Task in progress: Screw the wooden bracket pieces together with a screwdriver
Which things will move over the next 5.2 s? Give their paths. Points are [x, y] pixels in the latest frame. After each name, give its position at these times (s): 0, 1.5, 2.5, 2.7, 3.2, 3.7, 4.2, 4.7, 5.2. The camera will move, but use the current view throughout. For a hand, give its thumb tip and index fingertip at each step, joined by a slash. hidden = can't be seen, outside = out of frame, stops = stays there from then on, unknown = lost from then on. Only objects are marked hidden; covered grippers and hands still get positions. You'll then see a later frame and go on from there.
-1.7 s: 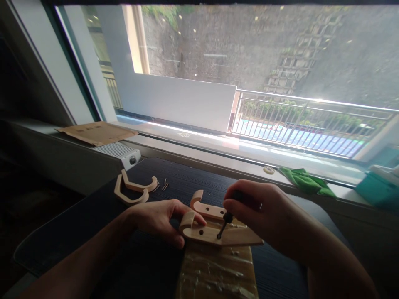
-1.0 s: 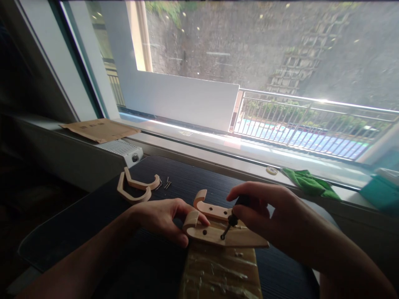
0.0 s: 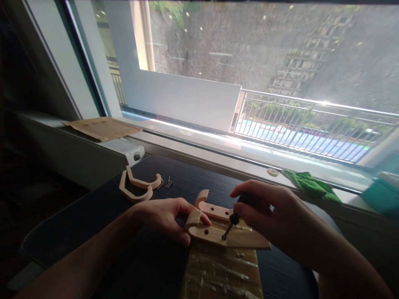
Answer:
left hand: [189, 251]/[210, 228] [182, 251]/[208, 227] [199, 242]/[201, 217] [196, 239]/[196, 216] [195, 237]/[198, 221] stops
right hand: [238, 206]/[232, 202] [236, 199]/[235, 206] [245, 214]/[239, 217] [241, 209]/[242, 214] [240, 201]/[239, 214] [236, 202]/[240, 217] [240, 208]/[239, 215] [236, 200]/[241, 209] [236, 203]/[239, 211]

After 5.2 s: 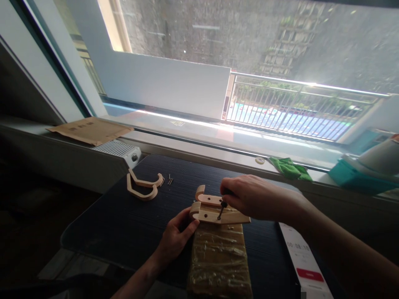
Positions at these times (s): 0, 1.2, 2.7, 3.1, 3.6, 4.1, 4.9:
right hand: [224, 198]/[228, 202] [223, 197]/[227, 207] [228, 196]/[233, 202] [233, 201]/[232, 208] [229, 198]/[229, 203] [227, 192]/[232, 200] [229, 204]/[227, 204]

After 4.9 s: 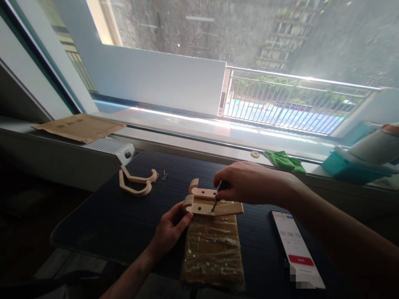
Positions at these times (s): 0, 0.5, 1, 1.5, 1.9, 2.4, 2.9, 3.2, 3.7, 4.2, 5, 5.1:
right hand: [220, 195]/[219, 196] [221, 192]/[220, 196] [218, 192]/[216, 196] [218, 193]/[218, 194] [215, 190]/[220, 194] [215, 191]/[218, 192] [216, 193]/[218, 194] [215, 190]/[221, 193] [214, 188]/[220, 192] [211, 196]/[218, 200] [212, 185]/[221, 187] [212, 183]/[221, 186]

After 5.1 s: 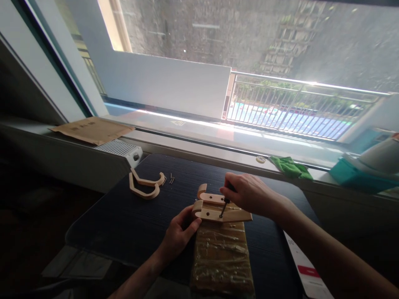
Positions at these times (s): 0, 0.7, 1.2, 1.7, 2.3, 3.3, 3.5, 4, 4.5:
right hand: [222, 189]/[230, 192] [221, 189]/[228, 191] [223, 196]/[228, 198] [225, 194]/[227, 198] [227, 196]/[228, 198] [224, 193]/[225, 196] [224, 191]/[227, 193] [220, 191]/[225, 194] [221, 193]/[224, 196]

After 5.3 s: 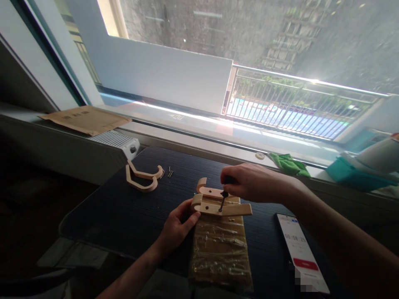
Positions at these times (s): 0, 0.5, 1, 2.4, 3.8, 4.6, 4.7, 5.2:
right hand: [225, 188]/[226, 188] [224, 184]/[229, 187] [225, 187]/[225, 188] [228, 194]/[228, 195] [230, 191]/[230, 196] [230, 189]/[223, 190] [231, 188]/[225, 193] [229, 189]/[227, 191]

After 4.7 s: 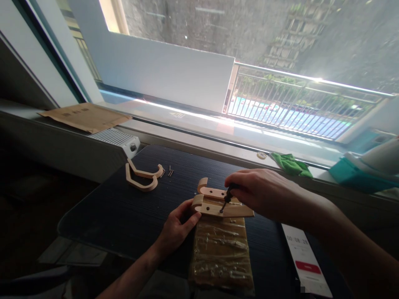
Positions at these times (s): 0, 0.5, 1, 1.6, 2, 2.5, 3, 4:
right hand: [234, 189]/[227, 194] [232, 191]/[229, 192] [230, 189]/[234, 196] [231, 189]/[238, 197] [233, 193]/[234, 201] [235, 193]/[235, 199] [231, 193]/[239, 199] [233, 193]/[234, 200]

